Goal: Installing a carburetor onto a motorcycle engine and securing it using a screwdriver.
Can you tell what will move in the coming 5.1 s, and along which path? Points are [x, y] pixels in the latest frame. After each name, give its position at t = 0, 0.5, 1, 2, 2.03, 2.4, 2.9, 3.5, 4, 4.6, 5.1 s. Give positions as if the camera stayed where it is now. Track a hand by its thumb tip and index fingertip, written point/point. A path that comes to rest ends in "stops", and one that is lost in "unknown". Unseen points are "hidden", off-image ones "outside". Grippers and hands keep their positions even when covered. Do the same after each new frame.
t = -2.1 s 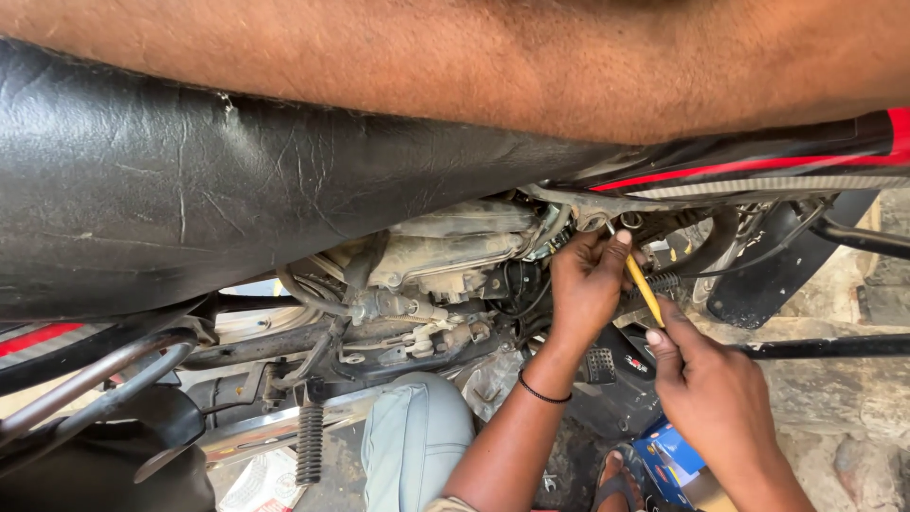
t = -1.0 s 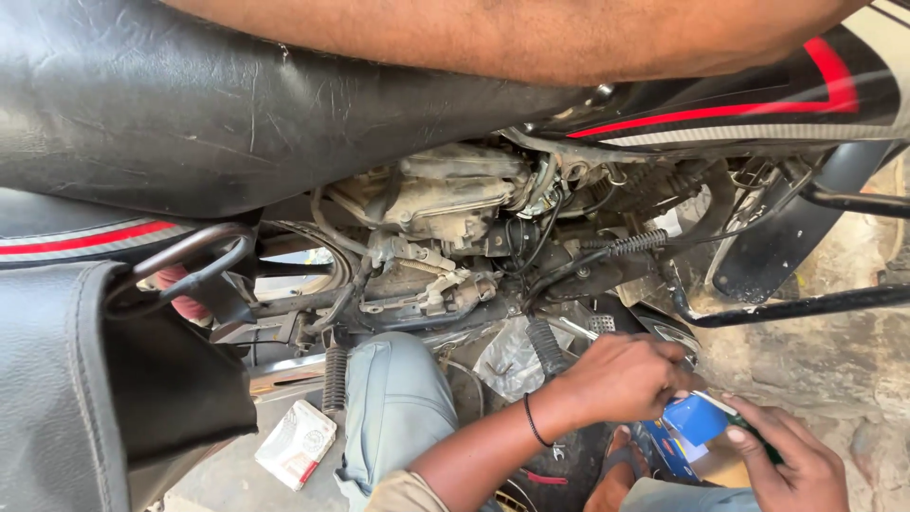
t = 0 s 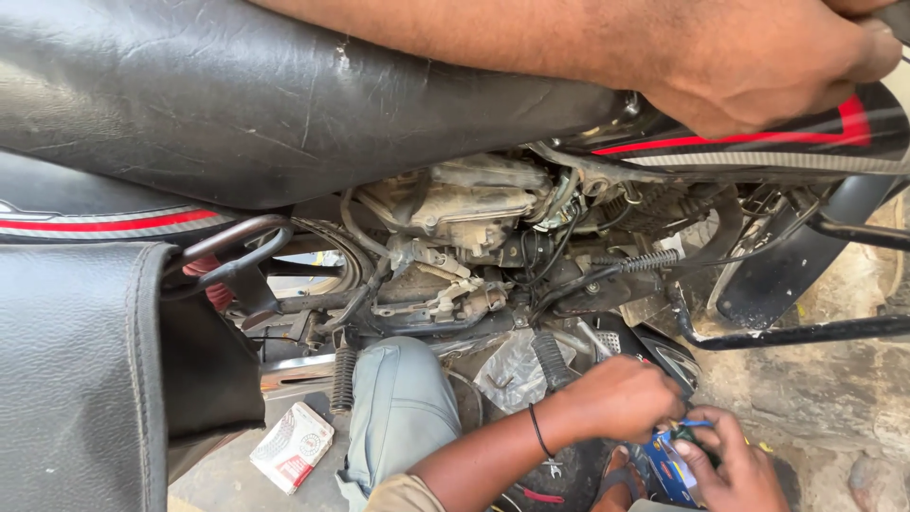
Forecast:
yellow screwdriver with green handle: [680, 431] [669, 418] [649, 359] [649, 281] [649, 281] [658, 276] [659, 285] [653, 282] [646, 297] [586, 299] [584, 298]
left hand: [653, 429]/[662, 420] [621, 376]/[639, 372] [662, 292]/[661, 243] [654, 247]/[658, 243] [653, 246]/[658, 237] [660, 248]/[661, 228] [655, 242]/[655, 221] [650, 244]/[646, 219] [637, 233]/[643, 227] [579, 216]/[584, 220] [572, 220]/[579, 226]
right hand: [684, 442]/[696, 415] [712, 456]/[718, 439] [683, 411]/[684, 382] [669, 311]/[681, 279] [677, 314]/[685, 286] [690, 324]/[684, 296] [686, 328]/[682, 300] [672, 326]/[678, 289] [661, 340]/[673, 306] [612, 335]/[603, 309] [602, 332]/[597, 296]

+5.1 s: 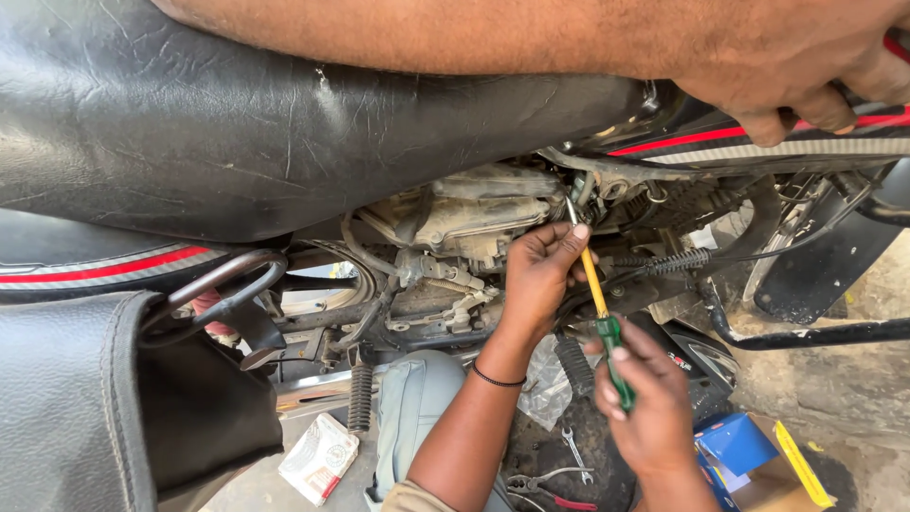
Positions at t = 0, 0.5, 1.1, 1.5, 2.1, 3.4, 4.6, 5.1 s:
yellow screwdriver with green handle: [599, 302] [600, 296] [544, 498] stops
metal carburetor: [583, 208] [583, 208] [594, 224] [640, 214] [636, 200] hidden hidden hidden
left hand: [582, 232]/[590, 236] [556, 257]/[543, 248] [573, 259]/[548, 243] [571, 236]/[578, 258] [564, 233]/[568, 256] [584, 220]/[584, 224] [576, 237]/[574, 225] [568, 226]/[564, 212]
right hand: [620, 355]/[613, 314] [613, 348]/[629, 310] [557, 495]/[561, 486] [633, 268]/[627, 245] [605, 218]/[599, 205] unknown

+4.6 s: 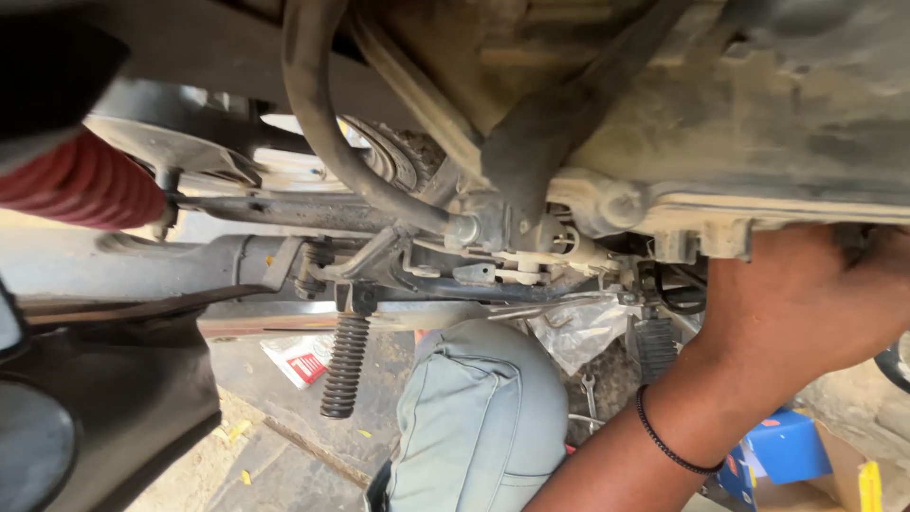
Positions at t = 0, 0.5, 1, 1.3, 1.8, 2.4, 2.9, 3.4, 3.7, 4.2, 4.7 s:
metal carburetor: hidden hidden hidden hidden hidden [882, 236] [892, 200] [894, 200] [868, 189] [899, 214] outside
left hand: [837, 241]/[833, 213] [854, 225]/[843, 186] [867, 222]/[834, 188] [867, 222]/[843, 205] [844, 227]/[820, 201] [811, 235]/[812, 233] [783, 214]/[779, 210] [795, 203]/[781, 198] [773, 195]/[753, 215] [792, 208]/[773, 219] [808, 251]/[760, 247]

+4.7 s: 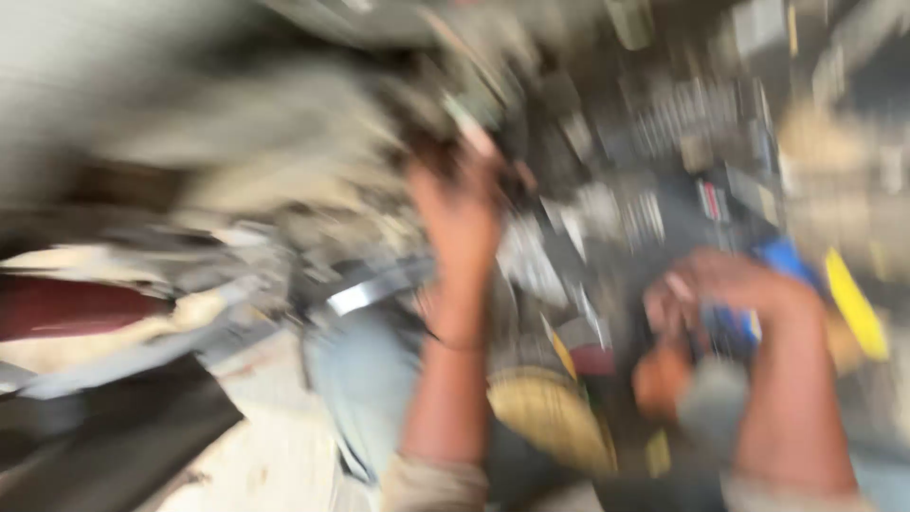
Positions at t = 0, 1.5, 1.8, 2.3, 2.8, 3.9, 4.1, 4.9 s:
yellow screwdriver with green handle: [566, 361] [529, 357] [500, 372] [564, 355] [610, 377] [465, 162] [534, 168] [519, 177]
metal carburetor: [476, 121] [447, 79] stops
left hand: [482, 140]/[469, 148] [433, 329]/[452, 317] [519, 432]/[532, 409] [548, 401]/[569, 372] [569, 377]/[638, 343] [463, 161]/[449, 174] [475, 148]/[464, 127] [506, 79]/[524, 97]
right hand: [669, 280]/[652, 302] [574, 390]/[554, 368] [568, 422]/[562, 391] [622, 413]/[621, 383] [639, 390]/[599, 366] [441, 216]/[455, 178] [514, 211]/[521, 180] [495, 210]/[501, 180]

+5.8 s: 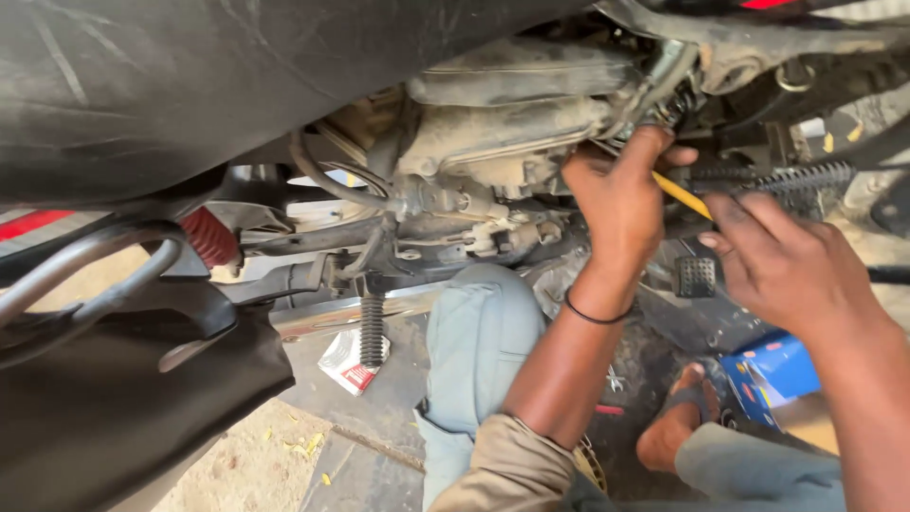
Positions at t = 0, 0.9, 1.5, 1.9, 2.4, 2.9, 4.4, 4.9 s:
yellow screwdriver with green handle: [694, 203] [711, 252] [765, 222] [776, 196] [744, 199] [809, 223] [779, 200] [755, 208]
metal carburetor: [671, 108] [712, 117] [734, 102] [756, 102] [809, 85] [805, 96] [732, 110] [714, 118]
left hand: [656, 130]/[660, 135] [701, 171]/[676, 143] [687, 145]/[660, 155] [715, 147]/[691, 171] [743, 169]/[708, 187] [724, 161]/[706, 193] [692, 120]/[684, 125] [678, 129]/[673, 140]
right hand: [718, 241]/[713, 206] [685, 294]/[689, 257] [717, 262]/[712, 245] [724, 238]/[700, 225] [701, 269]/[708, 226] [756, 276]/[757, 255] [715, 261]/[699, 222] [685, 263]/[676, 224]

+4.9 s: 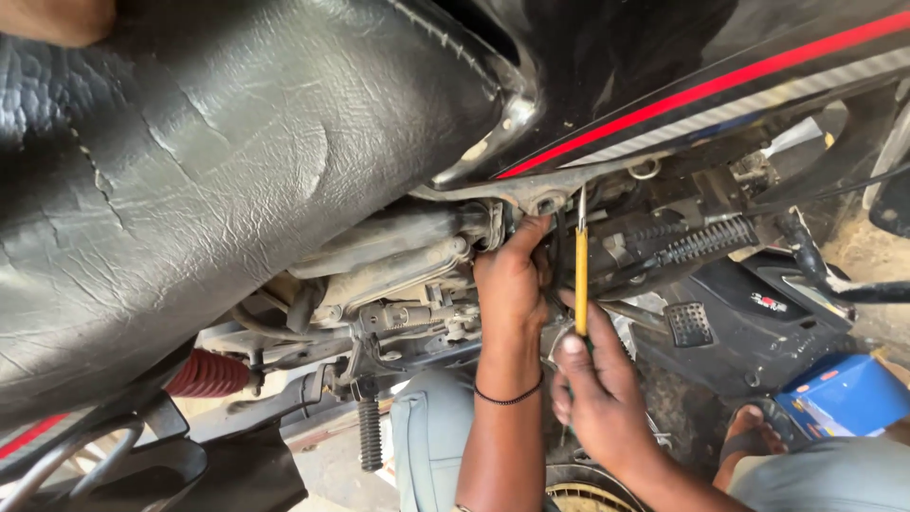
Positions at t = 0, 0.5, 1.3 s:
yellow screwdriver with green handle: [582, 299] [601, 304] [579, 448]
left hand: [540, 215]/[538, 225] [534, 210]/[530, 202] [531, 227]/[538, 234]
right hand: [567, 340]/[564, 297] [601, 354]/[594, 325] [563, 209]/[561, 173]

